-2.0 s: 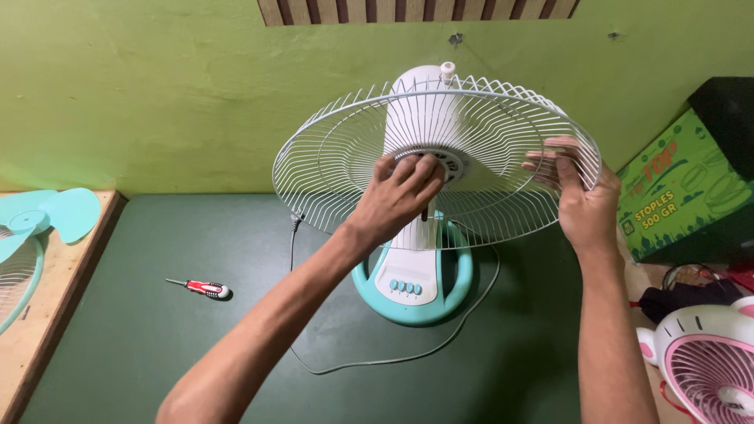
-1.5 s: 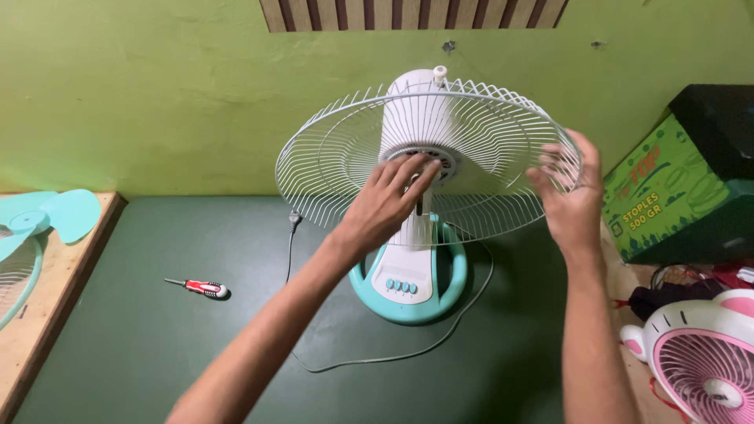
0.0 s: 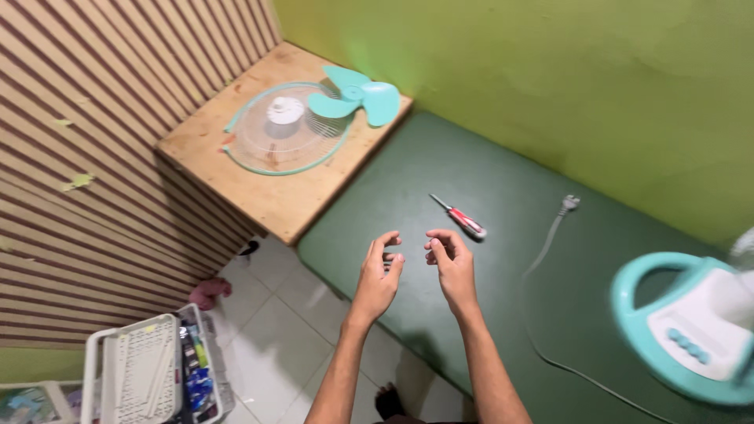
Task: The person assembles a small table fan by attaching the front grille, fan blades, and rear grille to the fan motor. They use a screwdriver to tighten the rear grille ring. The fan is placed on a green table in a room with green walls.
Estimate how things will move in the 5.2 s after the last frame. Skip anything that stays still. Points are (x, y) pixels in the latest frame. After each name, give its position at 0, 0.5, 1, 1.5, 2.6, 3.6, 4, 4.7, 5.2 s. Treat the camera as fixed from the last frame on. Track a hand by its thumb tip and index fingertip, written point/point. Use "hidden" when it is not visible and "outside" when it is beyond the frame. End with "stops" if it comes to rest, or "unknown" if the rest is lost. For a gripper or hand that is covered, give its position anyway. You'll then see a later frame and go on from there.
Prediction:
teal three-bladed fan propeller: (352, 95) (352, 95) (352, 95) (352, 95) (354, 99) (387, 97) (403, 150) (495, 318) outside
left hand: (401, 258)/(397, 234) (316, 233)/(311, 213) (277, 162)/(273, 147) (283, 101)/(286, 96) (314, 95)/(316, 100) (322, 90)/(331, 89) (369, 112)/(367, 114) (469, 246)/(469, 257) (564, 234)/(673, 287)
right hand: (433, 240)/(428, 236) (340, 212)/(329, 206) (316, 136)/(311, 133) (336, 100)/(334, 102) (348, 112)/(364, 94) (380, 101)/(413, 102) (395, 150)/(423, 157) (470, 308)/(504, 323) outside

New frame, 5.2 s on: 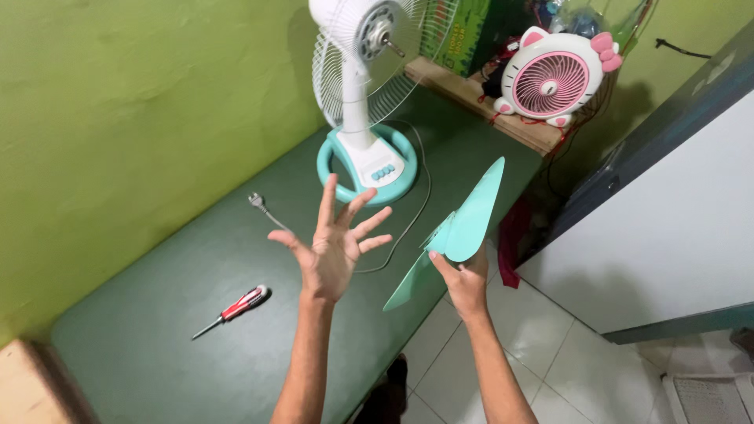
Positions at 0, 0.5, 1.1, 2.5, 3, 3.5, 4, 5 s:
teal three-bladed fan propeller: (448, 237) (481, 134) (448, 72) (408, 42) (396, 47) (386, 45) (388, 41) (385, 27)
left hand: (274, 242)/(334, 186) (398, 135)/(397, 141) (390, 79)/(380, 85) (373, 66)/(371, 66) (332, 97)/(297, 71) (280, 98)/(282, 76) stops
right hand: (434, 254)/(453, 226) (462, 168)/(465, 161) (423, 118)/(451, 77) (392, 95)/(406, 50) (378, 98)/(389, 51) (368, 99)/(381, 52) (366, 98)/(379, 50) (356, 80)/(379, 37)

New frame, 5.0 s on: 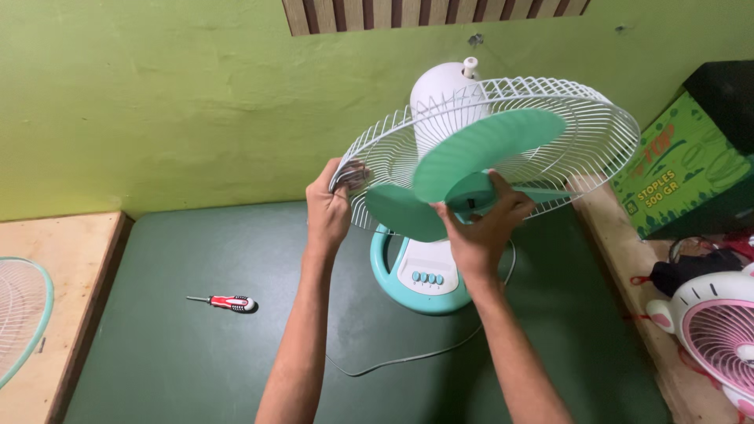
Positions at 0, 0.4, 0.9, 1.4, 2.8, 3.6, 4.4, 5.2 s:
white blade cap nut: hidden hidden hidden outside outside outside outside (15, 294)
left hand: (344, 179)/(360, 163) (341, 183)/(360, 162) (336, 183)/(335, 154) (358, 277)/(347, 261) outside outside outside outside
right hand: (436, 204)/(494, 174) (434, 201)/(496, 171) (441, 228)/(498, 194) (419, 265)/(411, 259) (4, 410)/outside outside outside outside/(5, 287)

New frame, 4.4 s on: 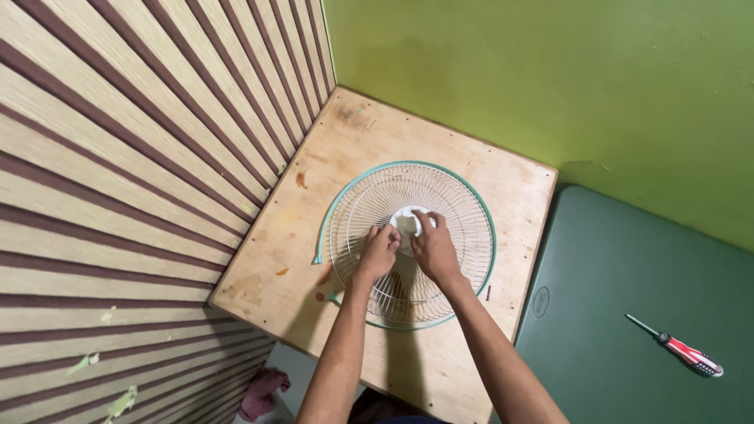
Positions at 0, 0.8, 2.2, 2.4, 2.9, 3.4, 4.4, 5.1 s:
white blade cap nut: (408, 224) (508, 246) outside outside outside outside outside outside
left hand: (396, 244)/(395, 239) (410, 246)/(420, 249) outside outside outside outside outside outside
right hand: (412, 238)/(413, 211) (506, 254)/(524, 244) outside outside outside outside outside outside

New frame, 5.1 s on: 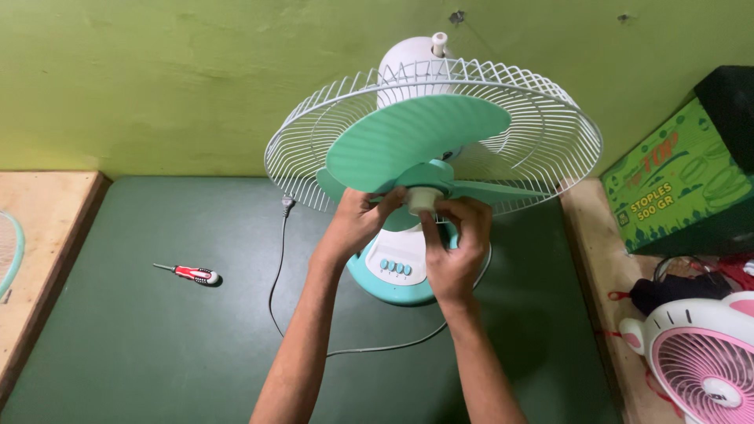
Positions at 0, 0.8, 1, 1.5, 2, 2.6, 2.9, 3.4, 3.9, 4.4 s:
left hand: (404, 191)/(407, 183) (405, 199)/(406, 181) (404, 201)/(405, 179) (399, 188)/(405, 179) (399, 200)/(408, 179) (400, 200)/(407, 177) (400, 202)/(409, 179) (391, 176)/(403, 170) (367, 166)/(390, 160) (370, 165)/(392, 160)
right hand: (424, 214)/(442, 204) (421, 212)/(439, 205) (427, 213)/(441, 200) (451, 220)/(449, 201) (448, 221)/(447, 199) (446, 220)/(450, 199) (445, 218)/(453, 198) (445, 199)/(408, 200) (442, 191)/(411, 202) (443, 199)/(402, 203)

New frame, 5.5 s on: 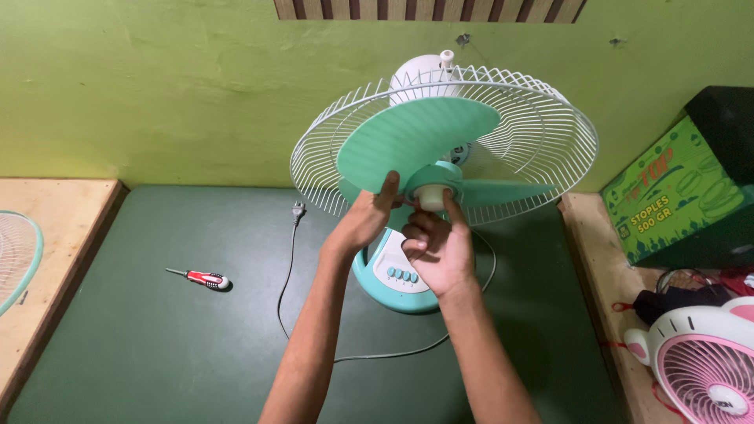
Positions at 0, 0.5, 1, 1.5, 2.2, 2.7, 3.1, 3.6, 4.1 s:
teal three-bladed fan propeller: (431, 183) (423, 183) (423, 182) (422, 184) (425, 175) (438, 182) (509, 184) (611, 159) (633, 215)
white blade cap nut: (432, 197) (422, 196) (423, 193) (423, 191) (423, 191) (438, 197) (514, 203) (609, 167) (632, 223)
white and teal table fan with rear grille: (417, 192) (417, 192) (417, 192) (417, 192) (417, 192) (424, 184) (464, 181) (509, 161) (525, 186)
left hand: (393, 171)/(398, 172) (384, 164)/(399, 170) (387, 163)/(401, 168) (378, 177)/(387, 171) (355, 262)/(351, 258) (364, 274)/(353, 272) (371, 266)/(357, 265) (394, 242)/(383, 231) (379, 234)/(376, 222)
right hand: (448, 193)/(417, 202) (441, 196)/(403, 194) (442, 191)/(409, 195) (470, 215)/(465, 224) (540, 169)/(549, 146) (554, 164)/(553, 147) (596, 179)/(604, 159) (650, 240)/(659, 210) (634, 296)/(645, 267)

